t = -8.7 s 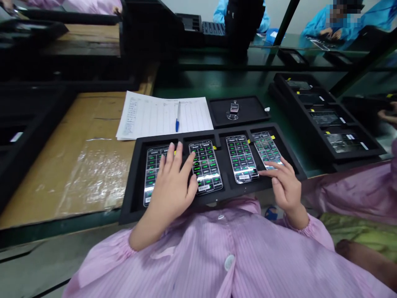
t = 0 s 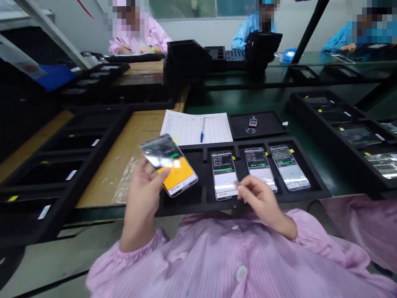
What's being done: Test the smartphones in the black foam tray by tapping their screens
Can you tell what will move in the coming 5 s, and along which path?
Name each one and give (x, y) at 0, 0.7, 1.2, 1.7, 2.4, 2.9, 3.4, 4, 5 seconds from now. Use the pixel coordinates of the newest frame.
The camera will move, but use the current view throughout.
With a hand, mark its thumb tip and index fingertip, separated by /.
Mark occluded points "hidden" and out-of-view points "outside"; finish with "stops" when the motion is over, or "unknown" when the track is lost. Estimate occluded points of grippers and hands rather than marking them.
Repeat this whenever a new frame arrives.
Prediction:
smartphone with yellow tag: (169, 165) (190, 176) stops
smartphone with yellow tag: (225, 174) (229, 170) (225, 153) (224, 170) stops
smartphone with yellow tag: (260, 169) (260, 169) (260, 169) (260, 169) (263, 165) (268, 147) (259, 168) stops
bunch of small metal plugs: (238, 187) (265, 179) (275, 176) (285, 173) (304, 187) (315, 178) (325, 169) (333, 188) (297, 128)
left hand: (176, 165)/(163, 154) (231, 176)/(214, 155) (234, 164)/(221, 155) (224, 170)/(218, 156) (269, 168)/(256, 154) (274, 158)/(261, 143) (261, 166)/(252, 149) (300, 168)/(287, 153) (303, 164)/(289, 147)
right hand: (236, 187)/(239, 195) (266, 180)/(268, 192) (238, 189)/(241, 193) (287, 169)/(287, 178) (306, 186)/(308, 194) (270, 184)/(270, 189) (330, 166)/(324, 174) (343, 188)/(343, 198) (297, 119)/(307, 130)

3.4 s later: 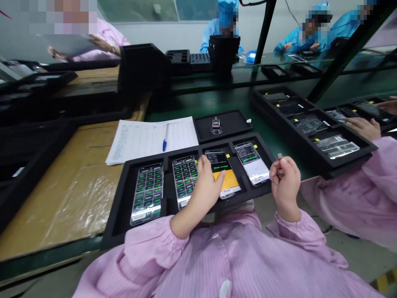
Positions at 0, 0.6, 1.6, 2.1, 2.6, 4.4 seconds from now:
bunch of small metal plugs: (280, 162) (289, 179) (248, 127) (236, 125) (229, 124) (229, 124)
left hand: (222, 170)/(214, 153) (262, 165)/(251, 151) (260, 161)/(247, 145) (110, 207)/(101, 182) (104, 209)/(92, 193) (168, 183)/(130, 161)
right hand: (281, 159)/(278, 168) (293, 179)/(296, 188) (245, 118)/(256, 128) (223, 114)/(228, 115) (265, 143)/(259, 142) (268, 158)/(263, 158)

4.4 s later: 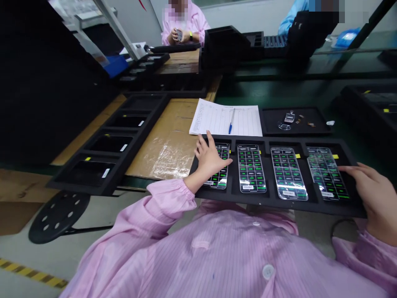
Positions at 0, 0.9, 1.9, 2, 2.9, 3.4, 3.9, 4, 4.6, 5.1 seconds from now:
left hand: (229, 160)/(207, 132) (223, 158)/(207, 130) (256, 160)/(264, 141) (255, 160)/(264, 141) (220, 145)/(228, 128) (207, 173)/(214, 161) (213, 180)/(220, 168) (213, 179)/(217, 164) (213, 176)/(222, 156) (211, 176)/(216, 157)
right hand: (350, 172)/(337, 169) (307, 175)/(300, 167) (312, 174)/(308, 163) (331, 173)/(329, 158) (262, 175)/(249, 164) (269, 180)/(258, 170) (293, 182)/(284, 168) (308, 184)/(300, 169) (356, 185)/(342, 175) (321, 139)/(308, 133)

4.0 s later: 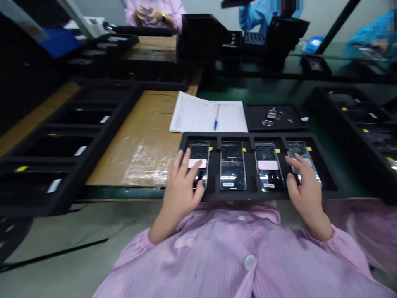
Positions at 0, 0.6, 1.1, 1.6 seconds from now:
left hand: (200, 179)/(204, 163) (201, 177)/(210, 154) (198, 176)/(203, 156) (195, 176)/(199, 162)
right hand: (291, 176)/(283, 163) (326, 173)/(315, 165) (299, 134)/(288, 129) (281, 112)/(271, 109)

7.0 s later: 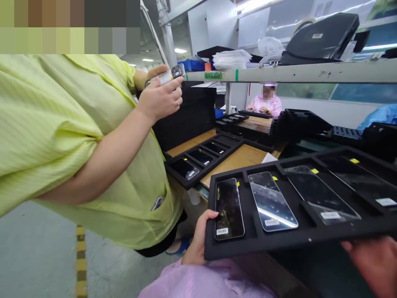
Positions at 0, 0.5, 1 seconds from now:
black foam tray: (298, 203) (263, 187) (222, 169)
smartphone with yellow tag: (228, 208) (232, 220) (202, 188)
smartphone with yellow tag: (272, 200) (257, 188) (224, 166)
smartphone with yellow tag: (319, 195) (276, 166) (239, 153)
smartphone with yellow tag: (369, 182) (288, 150) (250, 145)
left hand: (214, 216)/(226, 211) (228, 237)/(229, 234) (197, 200)/(198, 198)

